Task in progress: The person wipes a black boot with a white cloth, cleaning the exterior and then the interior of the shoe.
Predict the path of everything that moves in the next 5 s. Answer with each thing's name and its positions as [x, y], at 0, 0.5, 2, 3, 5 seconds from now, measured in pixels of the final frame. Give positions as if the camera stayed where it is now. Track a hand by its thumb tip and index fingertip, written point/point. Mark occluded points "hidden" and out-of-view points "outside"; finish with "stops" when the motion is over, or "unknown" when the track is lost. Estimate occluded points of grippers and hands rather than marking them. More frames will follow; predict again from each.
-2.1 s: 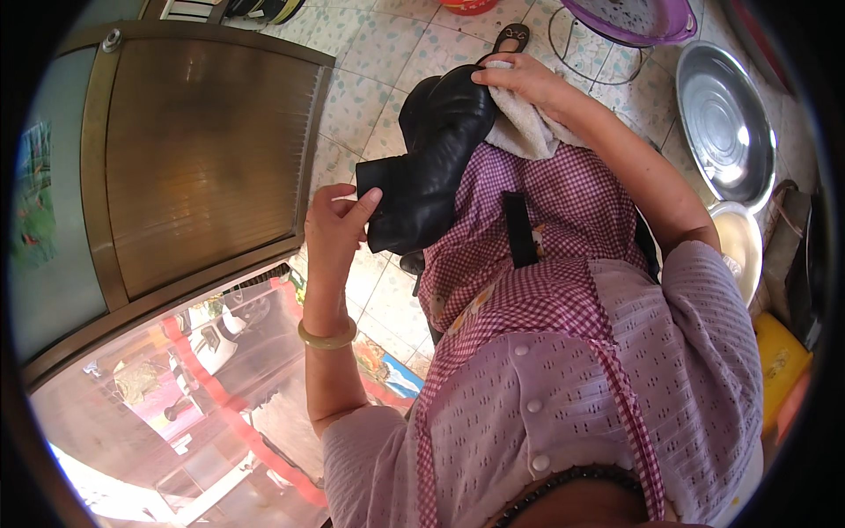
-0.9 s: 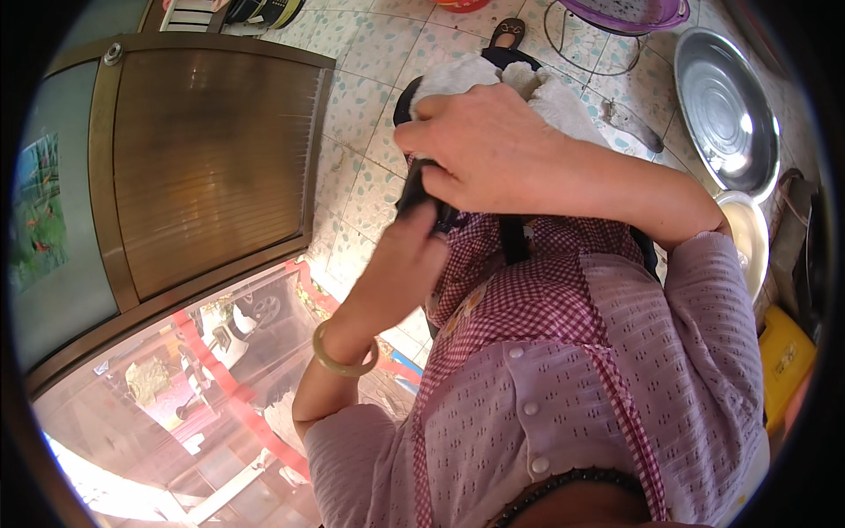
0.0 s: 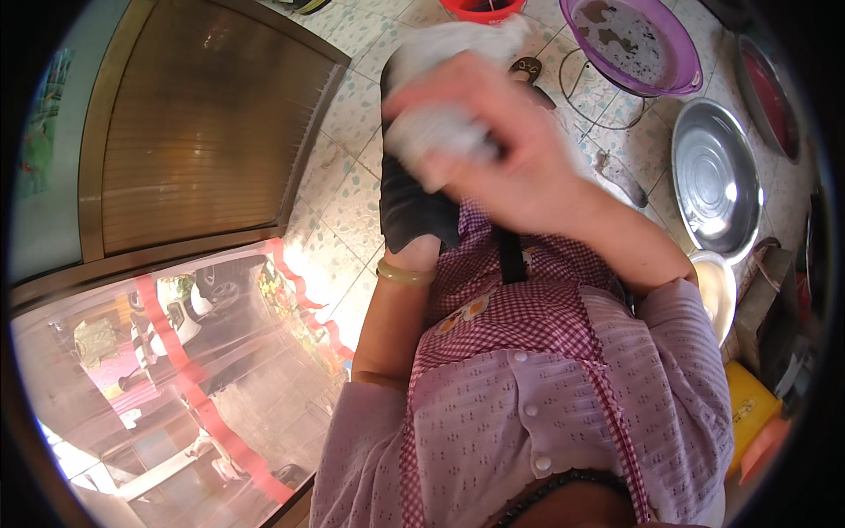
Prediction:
black leather ankle boot: [412, 185] [409, 125] [383, 130] [406, 155] [363, 189]
white cloth: [449, 86] [455, 132] [467, 49] [416, 45] [394, 78]
left hand: [452, 138]/[441, 103] [408, 172]/[427, 138] [412, 134]/[393, 99] [403, 180]/[400, 165] [384, 210]/[364, 180]
right hand: [436, 157]/[419, 103] [436, 208]/[420, 166] [477, 62]/[469, 32] [411, 69]/[403, 28] [376, 71]/[366, 47]

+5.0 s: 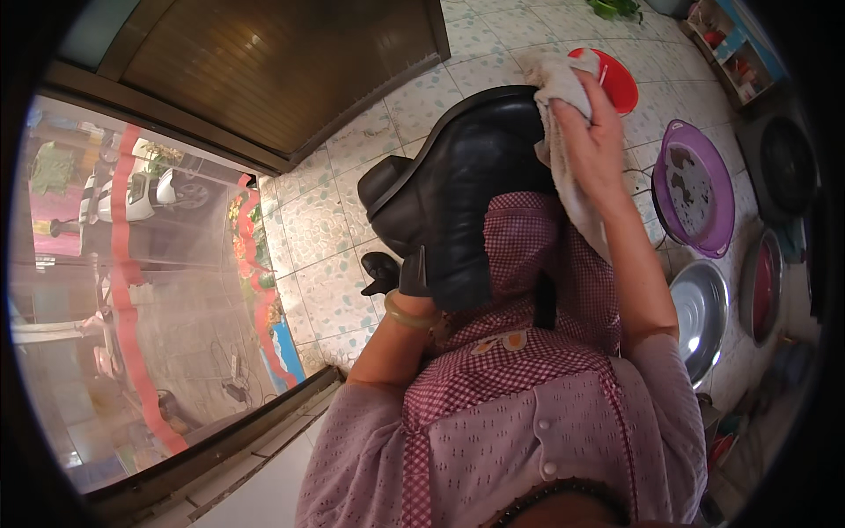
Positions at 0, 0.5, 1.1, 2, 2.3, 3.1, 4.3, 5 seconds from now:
black leather ankle boot: [456, 185] [401, 202] [445, 160] [491, 134] [485, 179] [488, 154] [506, 148] [494, 159]
white cloth: [561, 119] [487, 159] [555, 213] [572, 205] [584, 210] [584, 222] [596, 206] [595, 224]
left hand: [462, 216]/[461, 178] [481, 193]/[470, 150] [473, 180]/[470, 142] [486, 222]/[497, 181] [502, 186]/[511, 158] [480, 223]/[484, 193] [474, 184]/[494, 160] [484, 178]/[498, 150]
right hand: [555, 102]/[556, 76] [460, 232]/[427, 208] [516, 209]/[512, 177] [453, 227]/[447, 188] [533, 204]/[542, 169] [472, 245]/[468, 210] [496, 205]/[503, 174] [494, 216]/[506, 180]

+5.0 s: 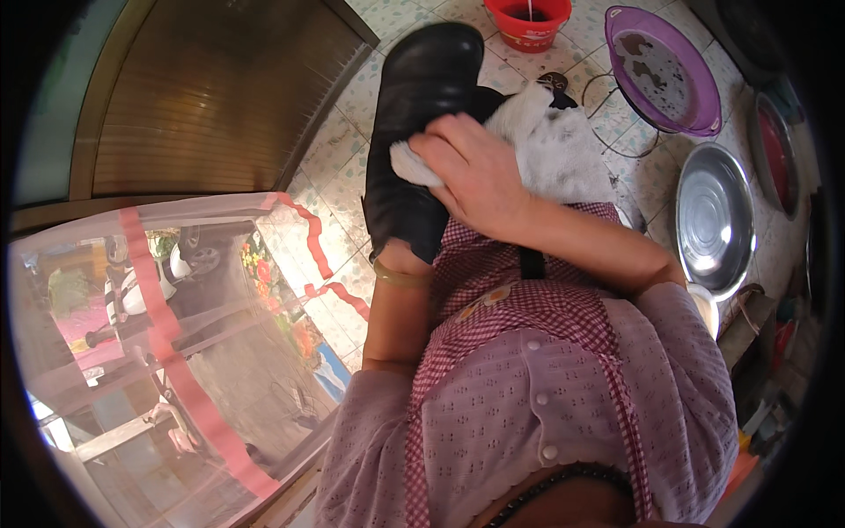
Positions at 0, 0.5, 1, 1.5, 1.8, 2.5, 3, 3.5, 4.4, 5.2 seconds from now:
black leather ankle boot: [413, 125] [414, 121] [398, 152] [380, 161] [366, 162] [416, 185] [451, 192] [459, 231] [468, 230] [473, 221]
white cloth: [539, 145] [532, 141] [561, 133] [546, 131] [538, 152] [539, 104] [546, 110] [518, 130] [525, 125] [576, 126]
left hand: [409, 148]/[415, 116] [420, 176]/[409, 152] [400, 144]/[407, 111] [378, 178]/[365, 162] [372, 178]/[365, 157] [432, 208]/[430, 176] [468, 202]/[463, 170] [502, 202]/[491, 172] [506, 199]/[504, 178] [505, 204]/[505, 183]
right hand: [434, 178]/[422, 141] [424, 199]/[402, 171] [476, 134]/[466, 115] [435, 99]/[451, 61] [462, 191]/[460, 159] [514, 127]/[509, 80] [539, 129]/[525, 93] [489, 198]/[470, 170] [506, 195]/[489, 167] [543, 169]/[538, 142]

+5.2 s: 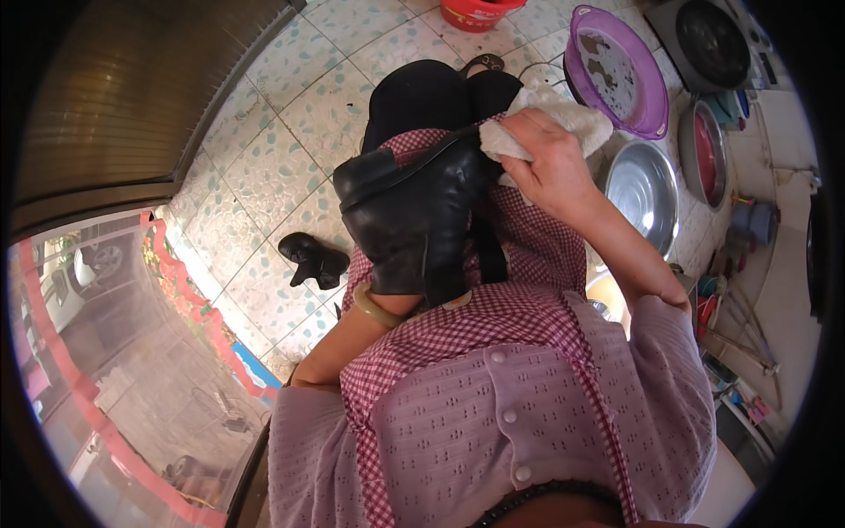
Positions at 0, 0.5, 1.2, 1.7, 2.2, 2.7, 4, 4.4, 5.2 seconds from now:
black leather ankle boot: [416, 211] [410, 216] [402, 205] [389, 224] [402, 195] [390, 154] [389, 129] [358, 127] [399, 183]
white cloth: [548, 119] [538, 109] [554, 139] [487, 98] [554, 150] [567, 102] [494, 38] [510, 141] [504, 72]
left hand: [453, 194]/[454, 169] [445, 205]/[447, 181] [413, 230]/[413, 207] [415, 222]/[416, 198] [410, 219]/[411, 193] [366, 180]/[374, 150] [410, 144]/[398, 104] [400, 152]/[387, 108] [445, 134]/[429, 126]
right hand: [504, 159]/[502, 130] [481, 168]/[474, 135] [539, 179]/[539, 149] [431, 172]/[409, 148] [554, 157]/[555, 132] [556, 82]/[562, 53] [458, 42]/[473, 15] [421, 185]/[409, 158] [423, 153]/[408, 105]

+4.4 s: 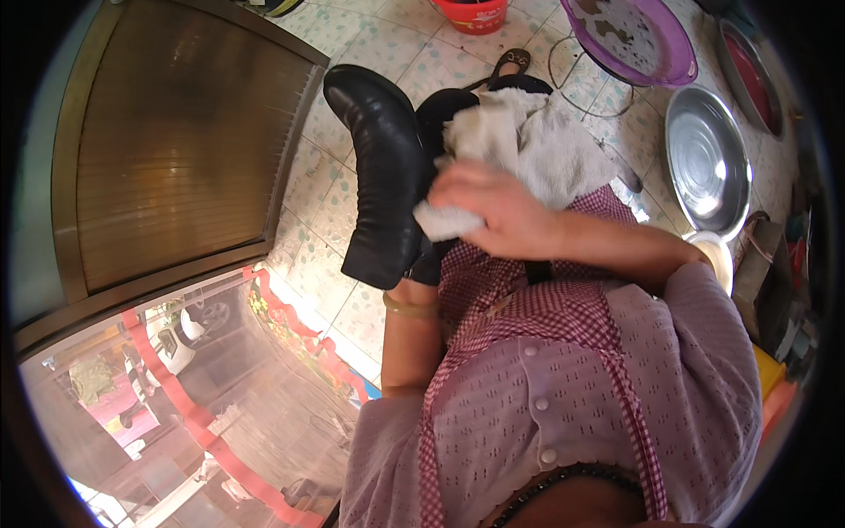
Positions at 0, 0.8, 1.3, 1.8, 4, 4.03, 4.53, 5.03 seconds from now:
black leather ankle boot: [388, 178] [444, 212] [391, 188] [382, 202] [441, 263] [468, 122] [474, 215] [468, 208]
white cloth: [522, 148] [481, 91] [503, 106] [530, 142] [498, 134] [520, 158] [505, 119] [498, 118]
left hand: [431, 187]/[405, 155] [469, 157]/[456, 152] [415, 196]/[407, 184] [408, 195]/[398, 181] [454, 176]/[442, 147] [464, 172]/[451, 141] [505, 187]/[487, 155] [454, 227]/[477, 196]
right hand: [456, 212]/[434, 194] [440, 188]/[411, 154] [502, 58]/[487, 45] [471, 186]/[460, 158] [466, 200]/[441, 162] [472, 194]/[446, 164] [490, 164]/[471, 135] [492, 159]/[475, 129]

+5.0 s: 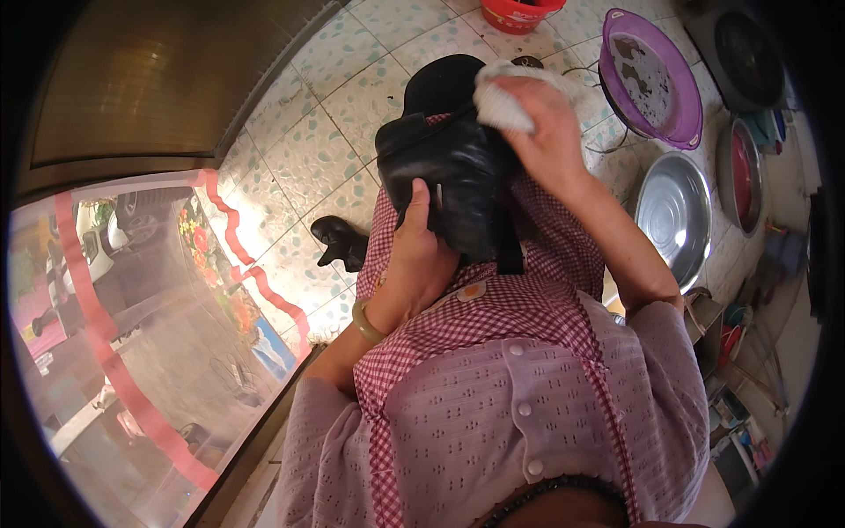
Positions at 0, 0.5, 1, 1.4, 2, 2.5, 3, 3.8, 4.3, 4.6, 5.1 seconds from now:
black leather ankle boot: [452, 172] [502, 263] [523, 127] [488, 183] [508, 191] [499, 196] [484, 181] [489, 219] [486, 225] [486, 221] [541, 149]
white cloth: [515, 99] [477, 111] [574, 18] [606, 95] [601, 182] [594, 200] [595, 188] [590, 169] [590, 174] [597, 198] [674, 177]
left hand: [433, 184]/[462, 165] [478, 198]/[480, 180] [543, 186]/[530, 118] [540, 175]/[545, 148] [537, 257]/[529, 258] [515, 257]/[511, 251] [491, 249]/[487, 233] [443, 224]/[452, 222] [445, 226]/[450, 229] [456, 234]/[459, 235] [504, 111]/[537, 120]
right hand: [493, 134]/[489, 100] [458, 186]/[423, 152] [597, 54]/[591, 14] [563, 193]/[558, 130] [553, 233]/[552, 195] [525, 244]/[534, 211] [523, 226]/[514, 199] [554, 139]/[559, 120] [544, 219]/[534, 208] [557, 262]/[545, 251] [668, 128]/[661, 101]

